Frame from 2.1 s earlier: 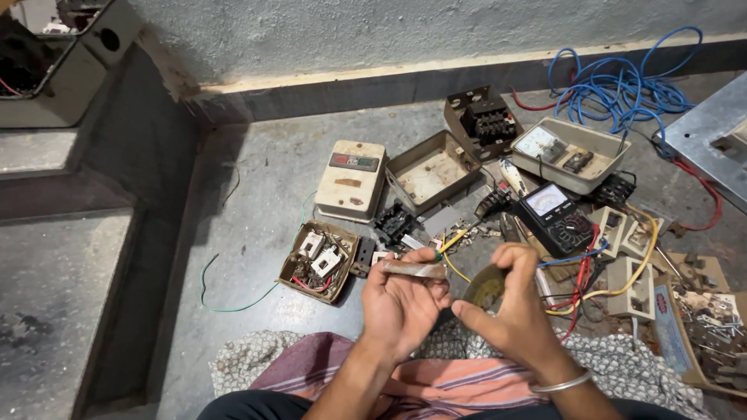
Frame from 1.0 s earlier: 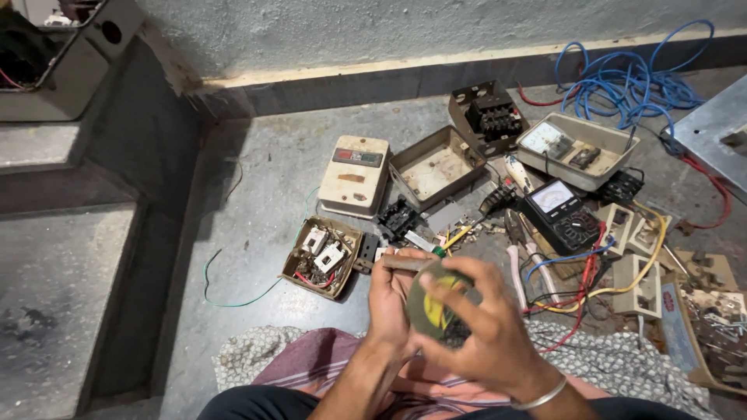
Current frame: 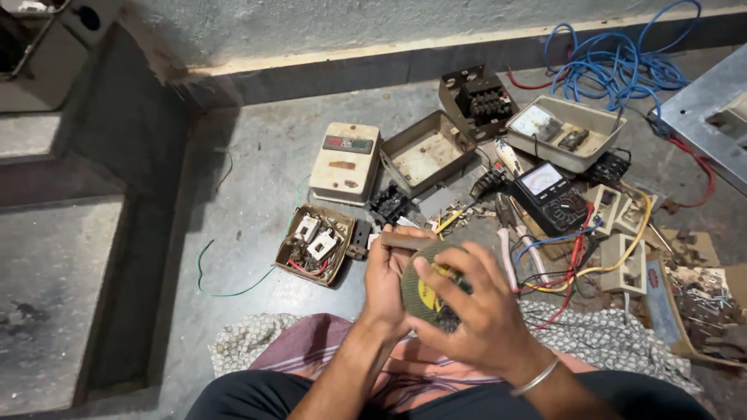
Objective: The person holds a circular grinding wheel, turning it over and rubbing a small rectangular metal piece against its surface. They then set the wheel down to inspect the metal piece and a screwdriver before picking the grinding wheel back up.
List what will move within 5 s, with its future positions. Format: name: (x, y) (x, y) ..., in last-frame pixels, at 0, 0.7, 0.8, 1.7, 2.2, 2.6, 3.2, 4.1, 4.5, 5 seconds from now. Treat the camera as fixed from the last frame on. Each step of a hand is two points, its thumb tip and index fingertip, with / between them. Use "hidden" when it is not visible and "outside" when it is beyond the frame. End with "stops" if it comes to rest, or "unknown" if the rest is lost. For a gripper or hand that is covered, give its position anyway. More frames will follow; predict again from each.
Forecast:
green grinding wheel with yellow label: (440, 288) (454, 272) (438, 288) (459, 259) (458, 258) (444, 278) (450, 286) (451, 279) (439, 296) (443, 292)
left hand: (386, 228)/(423, 239) (381, 227)/(416, 236) (382, 225)/(419, 235) (381, 230)/(416, 238) (382, 231)/(417, 238) (383, 230)/(417, 237) (379, 232)/(415, 237) (381, 233)/(406, 246) (379, 233)/(408, 246) (384, 235)/(413, 246)
right hand: (414, 321)/(421, 264) (421, 294)/(439, 237) (407, 318)/(420, 256) (430, 282)/(446, 224) (431, 280)/(448, 223) (418, 313)/(423, 253) (423, 316)/(429, 258) (419, 305)/(429, 251) (408, 324)/(409, 268) (415, 324)/(417, 272)

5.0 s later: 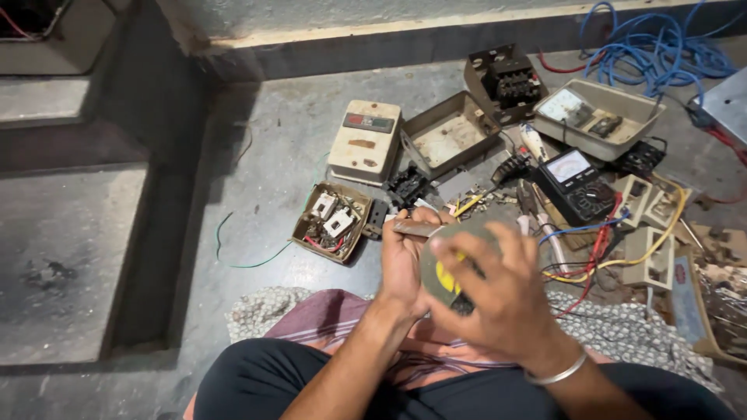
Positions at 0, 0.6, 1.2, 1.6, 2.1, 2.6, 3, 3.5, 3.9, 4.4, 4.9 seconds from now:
green grinding wheel with yellow label: (460, 267) (463, 268) (477, 249) (458, 275) (456, 272) (455, 272) (477, 244) (459, 265) (467, 259) (476, 251) (483, 247)
right hand: (429, 298)/(434, 246) (432, 290)/(447, 239) (439, 270)/(456, 221) (424, 299)/(432, 246) (421, 298)/(432, 243) (419, 299)/(432, 245) (441, 266)/(458, 213) (429, 295)/(439, 238) (435, 289)/(448, 236) (441, 271)/(457, 218) (449, 271)/(464, 218)

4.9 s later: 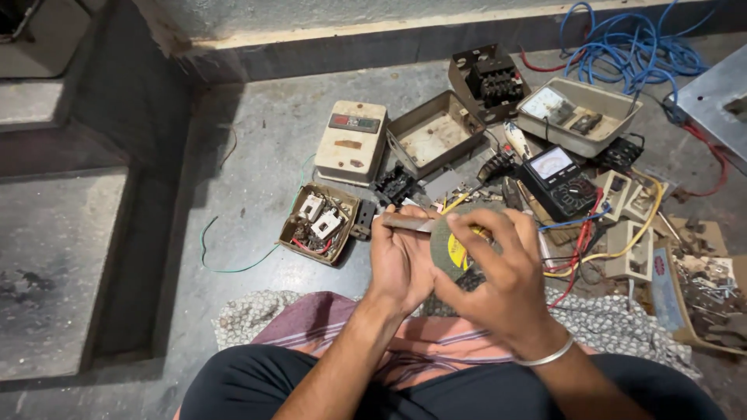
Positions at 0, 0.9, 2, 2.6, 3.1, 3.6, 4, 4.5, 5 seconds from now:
green grinding wheel with yellow label: (470, 246) (449, 270) (444, 270) (461, 255) (451, 265) (446, 273) (472, 245) (465, 248) (446, 266)
right hand: (437, 270)/(451, 218) (419, 297)/(427, 249) (416, 301)/(418, 247) (430, 278)/(441, 223) (425, 296)/(429, 248) (420, 308)/(421, 255) (439, 267)/(457, 215) (431, 271)/(446, 218) (420, 299)/(424, 244)

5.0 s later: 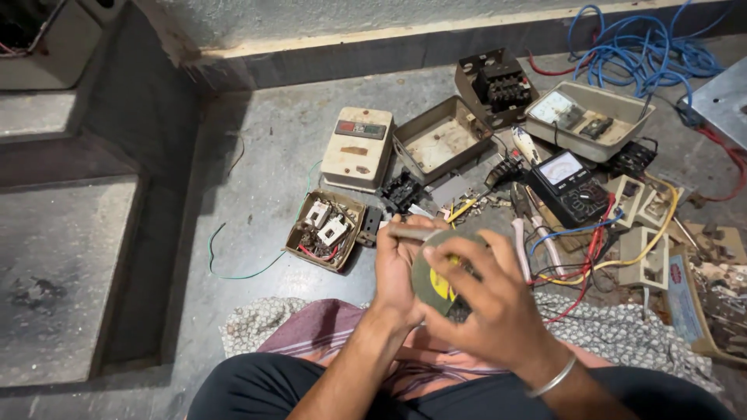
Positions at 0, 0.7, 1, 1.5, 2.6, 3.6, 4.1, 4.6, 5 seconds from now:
green grinding wheel with yellow label: (452, 274) (475, 258) (485, 248) (465, 271) (488, 250) (473, 269) (470, 270) (473, 269) (477, 268)
right hand: (426, 307)/(429, 253) (441, 282)/(454, 228) (451, 271)/(469, 220) (437, 302)/(441, 249) (456, 276)/(472, 219) (444, 296)/(453, 246) (439, 298)/(449, 247) (443, 295)/(448, 251) (445, 294)/(455, 251)

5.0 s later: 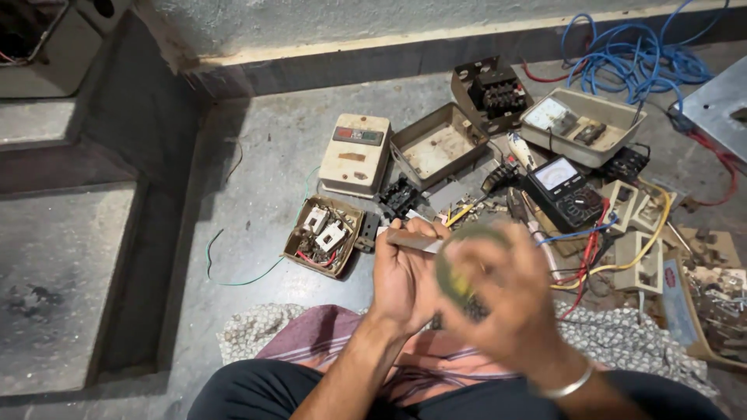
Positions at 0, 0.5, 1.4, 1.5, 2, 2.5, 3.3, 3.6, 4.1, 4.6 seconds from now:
green grinding wheel with yellow label: (473, 272) (525, 225) (489, 243) (466, 261) (481, 240) (479, 244) stops
small rusty rectangular metal piece: (418, 241) (419, 238) (424, 251) (419, 260) (424, 258) (423, 259) (421, 259) (419, 263) (421, 269) (423, 269)
left hand: (395, 221)/(422, 241) (392, 216)/(423, 234) (410, 243)/(440, 214) (411, 242)/(446, 224) (416, 246)/(422, 242) (417, 247)/(417, 243) (415, 247)/(417, 242) (417, 248)/(415, 243) (419, 250)/(421, 248) (419, 252)/(422, 248)
right hand: (442, 299)/(451, 255) (497, 244)/(521, 197) (444, 274)/(487, 210) (425, 296)/(455, 225) (447, 265)/(470, 208) (445, 270)/(468, 213) (445, 276)/(463, 219) (436, 281)/(457, 223) (440, 281)/(457, 222) (443, 276)/(459, 218)

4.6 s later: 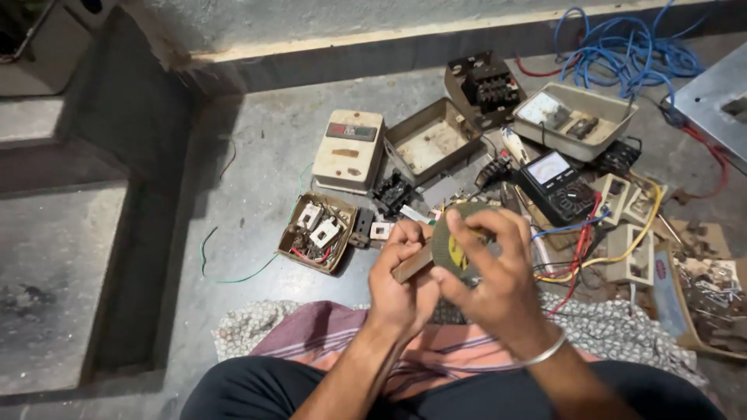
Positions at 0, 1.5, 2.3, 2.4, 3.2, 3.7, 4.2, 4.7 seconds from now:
green grinding wheel with yellow label: (467, 243) (446, 278) (504, 226) (500, 229) (473, 248) (471, 244) (457, 267) (469, 255)
small rusty rectangular metal piece: (416, 262) (406, 272) (409, 252) (415, 252) (427, 261) (450, 274) (433, 270) (445, 276)
left hand: (412, 246)/(415, 242) (413, 244)/(420, 240) (401, 236)/(412, 235) (403, 237)/(415, 236) (410, 229)/(433, 244) (440, 262)/(452, 261) (428, 256)/(439, 255) (438, 261)/(450, 259)
right hand: (435, 270)/(450, 212) (417, 312)/(427, 254) (537, 233)/(504, 209) (539, 236)/(498, 215) (478, 233)/(494, 206) (490, 207)/(484, 206) (476, 229)/(472, 230) (486, 217)/(483, 222)

